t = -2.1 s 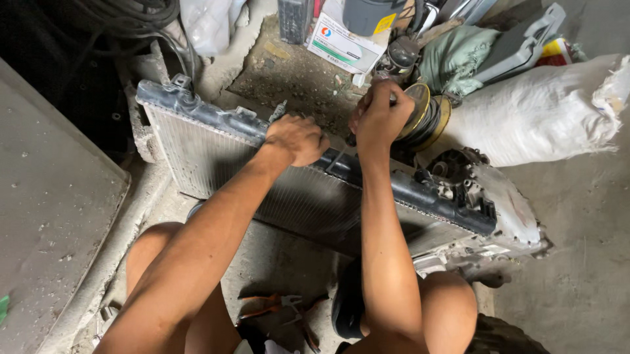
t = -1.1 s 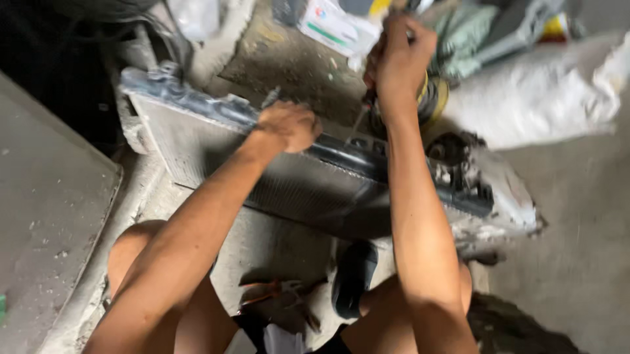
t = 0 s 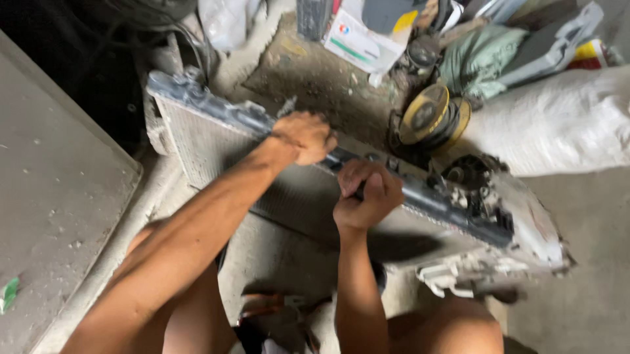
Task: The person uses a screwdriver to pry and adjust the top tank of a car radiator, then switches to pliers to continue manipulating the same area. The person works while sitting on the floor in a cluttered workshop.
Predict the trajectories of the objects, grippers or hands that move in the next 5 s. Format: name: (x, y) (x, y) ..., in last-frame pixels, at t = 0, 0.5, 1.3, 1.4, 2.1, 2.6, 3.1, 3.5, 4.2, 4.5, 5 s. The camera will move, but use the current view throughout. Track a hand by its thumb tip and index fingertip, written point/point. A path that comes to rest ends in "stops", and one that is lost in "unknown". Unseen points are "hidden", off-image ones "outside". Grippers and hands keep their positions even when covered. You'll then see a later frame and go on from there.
dark-handled screwdriver: (352, 185) (363, 149) (348, 144) (350, 120) (347, 157) (360, 148) (363, 130) (368, 128) (361, 130) (362, 124) (375, 119)
car radiator: (317, 195) (317, 193) (312, 190) (316, 183) (310, 190) (310, 189) (313, 188) (311, 187) (312, 183) stops
left hand: (337, 138)/(322, 140) (335, 140)/(320, 141) (331, 138)/(318, 138) (332, 136)/(321, 138) (334, 132)/(316, 130) (335, 132)/(316, 137) (334, 128)/(320, 134) (331, 132)/(318, 132) (337, 128)/(322, 126) (333, 126)/(317, 136) (331, 124)/(319, 120)
right hand: (381, 173)/(354, 182) (409, 113)/(387, 130) (388, 67)/(368, 86) (384, 72)/(363, 97) (379, 116)/(356, 142) (401, 102)/(377, 121) (409, 55)/(395, 75) (407, 57)/(397, 79) (398, 62)/(385, 88) (395, 49)/(382, 71) (402, 42)/(392, 62)

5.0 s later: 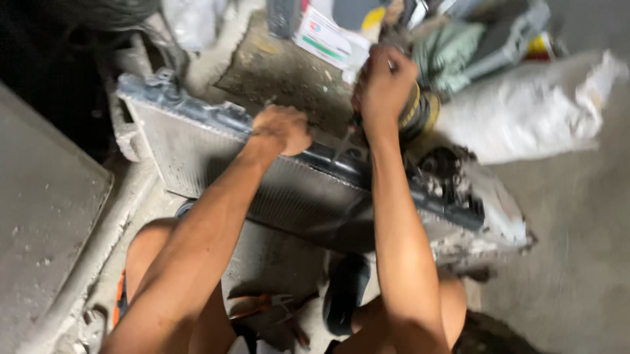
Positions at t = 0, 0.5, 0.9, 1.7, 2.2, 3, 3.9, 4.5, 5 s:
dark-handled screwdriver: (354, 123) (374, 148) (391, 204) (308, 273) stops
orange-handled pliers: (260, 304) (260, 304) (260, 304) (261, 305) (272, 295) (346, 212) (361, 202) (354, 202) (355, 203)
car radiator: (293, 187) (293, 190) (297, 189) (303, 194) (303, 195) (294, 195) stops
left hand: (311, 129)/(298, 125) (311, 137)/(297, 137) (330, 145)/(319, 130) (300, 177)/(307, 147) (296, 173)/(303, 141) (334, 181)/(341, 166) (307, 178)/(327, 150) (311, 181)/(329, 149) (311, 182)/(330, 151)
right hand: (377, 48)/(369, 67) (386, 77)/(382, 100) (371, 155)/(363, 161) (236, 315)/(237, 282) (254, 299)/(254, 286) (369, 228)/(377, 193) (377, 212)/(380, 187) (369, 214)/(372, 187) (372, 212)/(379, 187)

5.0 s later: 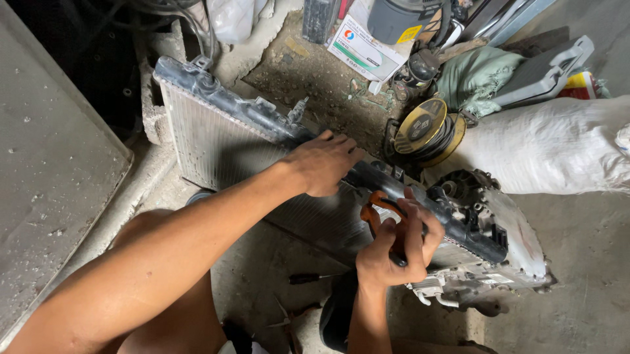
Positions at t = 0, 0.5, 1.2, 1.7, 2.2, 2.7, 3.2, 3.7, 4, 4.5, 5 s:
orange-handled pliers: (380, 214) (374, 211) (379, 228) (366, 248) (399, 205) (380, 210) (357, 244) (368, 215) (385, 201) (333, 224) (341, 233)
left hand: (333, 187)/(356, 158) (338, 204)/(363, 159) (336, 198)/(358, 162) (328, 189)/(354, 159) (336, 195)/(357, 157) (339, 198)/(355, 157) (331, 195)/(355, 158) (336, 195)/(356, 157) (336, 195)/(356, 155) (325, 189)/(357, 158) (331, 191)/(356, 156)
right hand: (395, 227)/(408, 201) (386, 216)/(390, 202) (362, 223)/(374, 204) (352, 237)/(367, 243) (398, 224)/(419, 208) (374, 228)/(392, 212) (341, 234)/(355, 236) (358, 230)/(377, 220) (392, 211)/(412, 198) (306, 234)/(321, 237) (325, 227)/(340, 214)

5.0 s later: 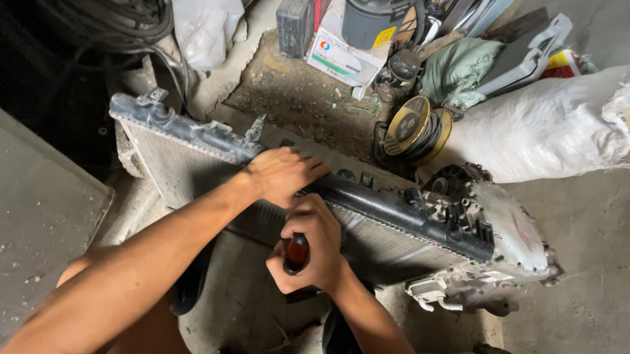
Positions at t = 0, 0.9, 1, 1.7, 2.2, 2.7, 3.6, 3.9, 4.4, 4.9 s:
orange-handled pliers: (296, 248) (324, 228) (321, 227) (292, 227) (285, 242) (328, 216) (272, 240) (273, 222) (306, 225) (277, 220)
left hand: (304, 203)/(326, 165) (301, 207)/(323, 165) (301, 206)/(323, 165) (291, 201)/(319, 160) (292, 200)/(318, 160) (299, 205)/(316, 160) (288, 193)/(319, 156) (283, 199)/(307, 162) (297, 199)/(315, 157) (285, 199)/(312, 160)
right hand: (283, 243)/(290, 229) (312, 248)/(331, 228) (307, 247)/(324, 227) (266, 257)/(278, 260) (276, 243)/(281, 228) (324, 235)/(341, 211) (261, 231)/(271, 227) (241, 249)/(248, 247) (293, 230)/(303, 216) (240, 253)/(246, 250)

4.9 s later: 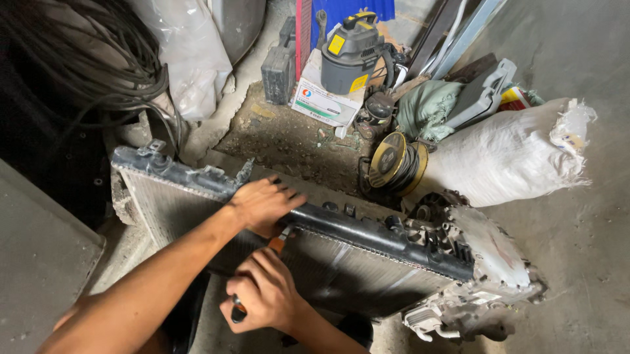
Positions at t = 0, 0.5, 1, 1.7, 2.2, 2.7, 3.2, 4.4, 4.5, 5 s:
orange-handled pliers: (269, 255) (344, 239) (367, 256) (422, 278) (385, 269) (359, 274) (343, 304) (411, 277) (409, 274) (393, 291)
car radiator: (288, 252) (288, 251) (285, 253) (281, 247) (279, 246) (279, 244) (278, 244) stops
left hand: (276, 235)/(300, 197) (296, 238)/(311, 198) (313, 243)/(316, 204) (325, 244)/(325, 206) (341, 249)/(344, 211) (335, 254)/(346, 211) (330, 255)/(345, 212) (343, 249)/(344, 212) stops
right hand: (235, 290)/(240, 285) (357, 257)/(376, 230) (383, 278)/(404, 254) (446, 303)/(473, 282) (391, 289)/(412, 272) (358, 290)/(367, 271) (329, 303)/(341, 300) (421, 295)/(436, 279) (417, 291)/(432, 277) (392, 312)/(398, 306)

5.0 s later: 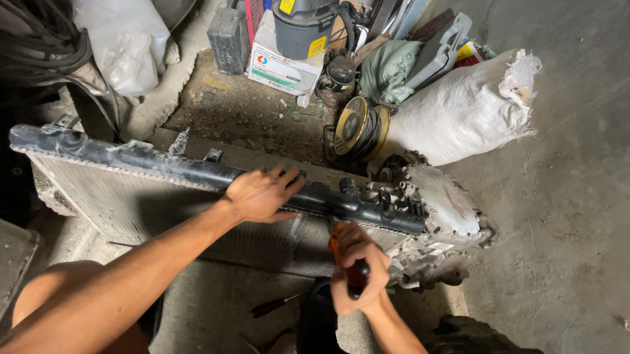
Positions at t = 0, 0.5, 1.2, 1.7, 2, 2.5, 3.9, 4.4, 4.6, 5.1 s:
orange-handled pliers: (342, 250) (331, 255) (396, 220) (394, 241) (386, 239) (384, 249) (396, 251) (438, 267) (429, 263) (418, 255)
left hand: (298, 217)/(297, 178) (297, 216)/(298, 177) (297, 217)/(297, 179) (295, 217)/(296, 178) (295, 216)/(296, 178) (296, 218)/(296, 178) (285, 218)/(291, 177) stops
right hand: (343, 270)/(346, 263) (317, 282)/(323, 279) (410, 234)/(418, 208) (405, 258)/(415, 237) (397, 259)/(409, 242) (394, 271)/(397, 253) (417, 270)/(430, 275) (448, 294)/(467, 269) (443, 286)/(451, 260) (431, 274)/(436, 248)

